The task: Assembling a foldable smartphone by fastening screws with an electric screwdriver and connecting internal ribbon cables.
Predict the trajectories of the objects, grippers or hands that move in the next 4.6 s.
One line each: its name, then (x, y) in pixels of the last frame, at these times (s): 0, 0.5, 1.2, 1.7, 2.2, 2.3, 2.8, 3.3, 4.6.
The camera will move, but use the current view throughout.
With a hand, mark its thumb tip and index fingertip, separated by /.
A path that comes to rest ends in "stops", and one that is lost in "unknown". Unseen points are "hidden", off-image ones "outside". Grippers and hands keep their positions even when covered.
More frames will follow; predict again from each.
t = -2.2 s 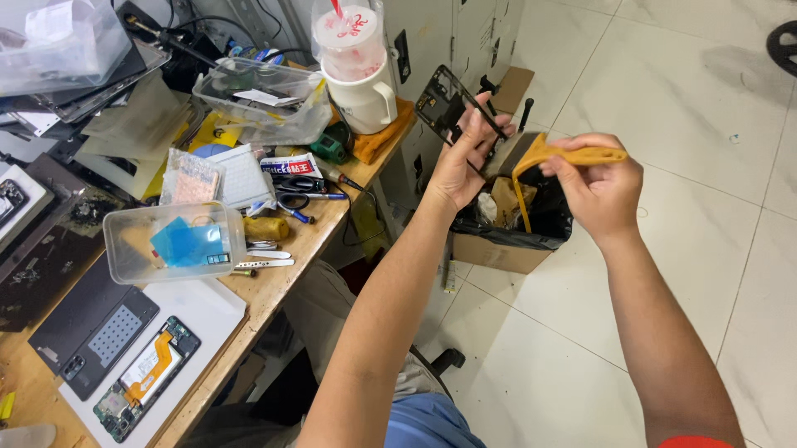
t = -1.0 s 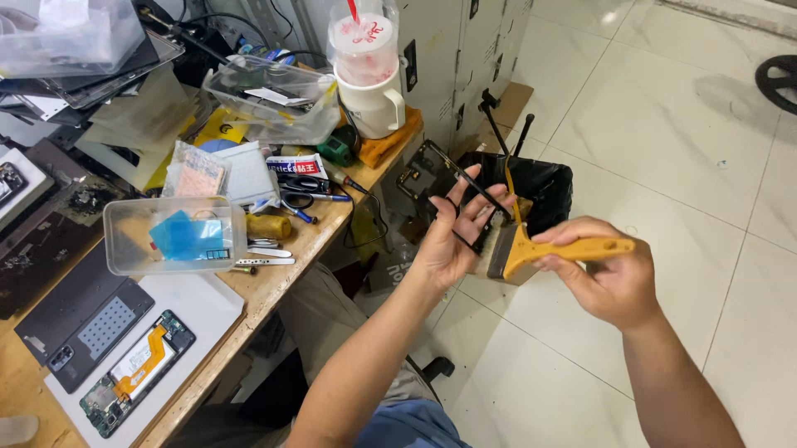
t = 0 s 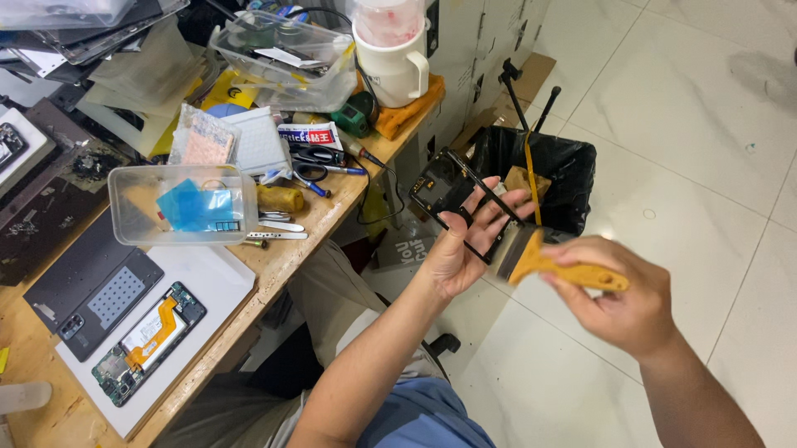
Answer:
black phone midframe: (466, 207) (462, 268) (452, 289) (456, 270) (460, 270) (455, 276) (463, 281) (451, 271) (420, 237)
wooden-handled paintbrush: (548, 261) (577, 237) (460, 275) (522, 249) (504, 285) (535, 272) (484, 292) (526, 226) (486, 279)
left hand: (440, 211)/(497, 182) (413, 239)/(480, 232) (422, 253)/(442, 229) (425, 243)/(438, 210) (430, 241)/(449, 212) (422, 238)/(448, 214) (433, 244)/(475, 257) (422, 237)/(448, 214) (384, 225)/(393, 193)
right hand: (552, 272)/(567, 254) (589, 244)/(616, 233) (461, 271)/(472, 278) (511, 272)/(520, 247) (513, 292)/(513, 265) (532, 288)/(538, 267) (481, 288)/(491, 277) (515, 239)/(531, 228) (481, 286)/(500, 279)

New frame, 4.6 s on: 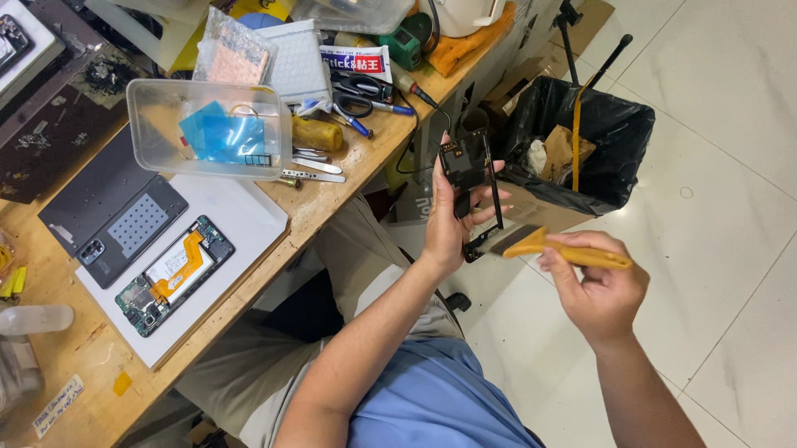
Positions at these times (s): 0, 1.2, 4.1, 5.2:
black phone midframe: (473, 193) (464, 192) (122, 284) (137, 295)
wooden-handled paintbrush: (548, 246) (513, 251) outside outside
left hand: (437, 176)/(445, 140) (425, 175)/(438, 143) (42, 299)/(103, 235) (80, 311)/(108, 258)
right hand: (542, 253)/(565, 248) (523, 240)/(539, 240) unknown

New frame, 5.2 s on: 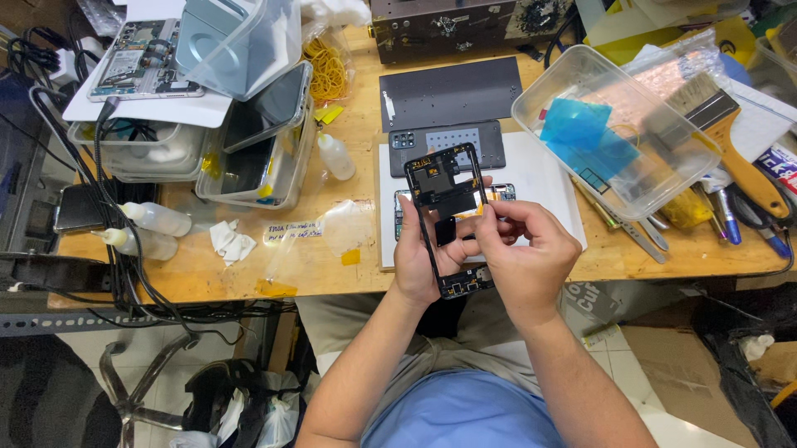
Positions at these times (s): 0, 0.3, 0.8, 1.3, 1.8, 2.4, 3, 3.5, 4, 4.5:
black phone midframe: (453, 221) (452, 222) (453, 223) (418, 176) (490, 147) (505, 186) (459, 213) stops
open phone body with orange ribbon cable: (473, 209) (473, 209) (473, 209) (473, 209) (473, 209) (473, 209) (473, 209) (473, 209) (473, 209) (456, 215)
left hand: (404, 196)/(454, 173) (403, 196)/(453, 175) (402, 192)/(451, 174) (359, 164)/(414, 131) (429, 122)/(459, 38) (366, 158)/(381, 56) (412, 249)/(403, 164) (405, 252)/(399, 168) stops
right hand: (490, 207)/(492, 201) (490, 209)/(492, 201) (482, 197)/(487, 191) (557, 160)/(539, 173) (591, 176)/(520, 208) (558, 258)/(559, 191) (506, 242)/(499, 175) (501, 246)/(493, 175) (500, 247)/(493, 173) (511, 244)/(510, 178)

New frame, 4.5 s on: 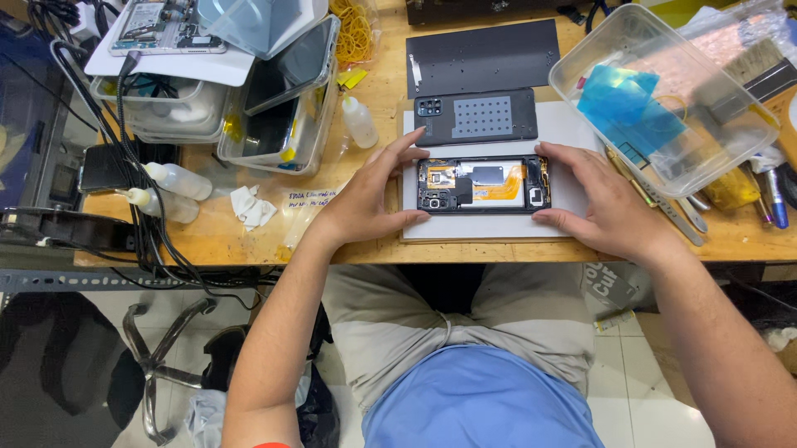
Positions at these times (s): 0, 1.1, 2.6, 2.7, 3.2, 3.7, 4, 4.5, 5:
open phone body with orange ribbon cable: (483, 185) (499, 190) (497, 197) (497, 195) (490, 199) (483, 193) (478, 200) (476, 197) (489, 206)
left hand: (427, 218)/(421, 131) (518, 209)/(536, 129) (487, 216)/(501, 123) (487, 215)/(509, 123) (469, 221)/(457, 118) (472, 225)/(464, 118) (433, 224)/(410, 125) (434, 228)/(404, 125) (446, 216)/(427, 141)
right hand: (540, 217)/(543, 147) (539, 215)/(550, 136) (509, 215)/(515, 134) (509, 214)/(512, 138) (498, 220)/(501, 132) (495, 219)/(501, 134) (488, 219)/(490, 133) (471, 220)/(472, 139) (484, 219)/(480, 138)

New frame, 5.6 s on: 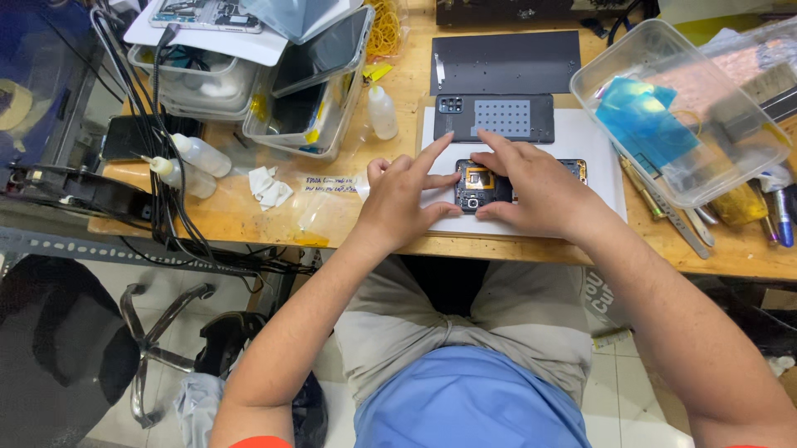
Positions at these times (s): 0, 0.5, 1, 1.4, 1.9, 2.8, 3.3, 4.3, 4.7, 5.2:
black phone midframe: (508, 187) (501, 186) (516, 185) (515, 188) (501, 181) (503, 182) (511, 186) (508, 182) (507, 182) (478, 179)
open phone body with orange ribbon cable: (511, 188) (505, 186) (518, 187) (517, 190) (501, 183) (503, 183) (510, 187) (507, 185) (509, 183) (478, 179)
silver pointed tweezers: (692, 219) (692, 219) (692, 219) (692, 219) (692, 219) (692, 219) (692, 219) (707, 230) (687, 255) (703, 239)
left hand: (459, 212)/(447, 133) (461, 213)/(449, 110) (480, 219)/(475, 112) (489, 216)/(498, 118) (490, 220)/(491, 107) (503, 222)/(500, 113) (528, 217)/(548, 119) (530, 222)/(550, 146) (542, 222)/(553, 153) (527, 219)/(534, 152)
right hand: (478, 216)/(480, 135) (476, 216)/(472, 133) (509, 222)/(515, 126) (505, 217)/(518, 119) (523, 220)/(546, 122) (558, 225)/(584, 135) (555, 217)/(580, 133) (751, 253)/(752, 259) (733, 264)/(740, 268) (671, 224)/(678, 220)

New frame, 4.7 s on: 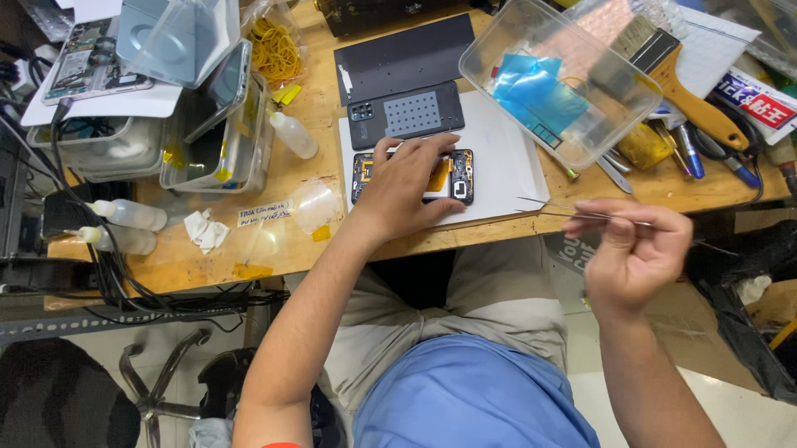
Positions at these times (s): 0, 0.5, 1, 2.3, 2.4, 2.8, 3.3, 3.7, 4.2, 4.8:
black phone midframe: (423, 178) (397, 181) (390, 183) (397, 177) stops
open phone body with orange ribbon cable: (426, 179) (397, 181) (390, 184) (397, 178) stops
silver pointed tweezers: (588, 215) (601, 196) (538, 200) (512, 197) (513, 193) stops
left hand: (463, 210)/(455, 142) (450, 210)/(438, 145) (292, 175)/(263, 157) (440, 201)/(440, 187) (441, 201)/(440, 187) (441, 201)/(442, 196) (442, 205)/(445, 201) (443, 205)/(447, 201) stops
right hand: (625, 217)/(635, 218) (572, 188)/(579, 182) (518, 197)/(524, 184) (492, 194)/(494, 186) stops

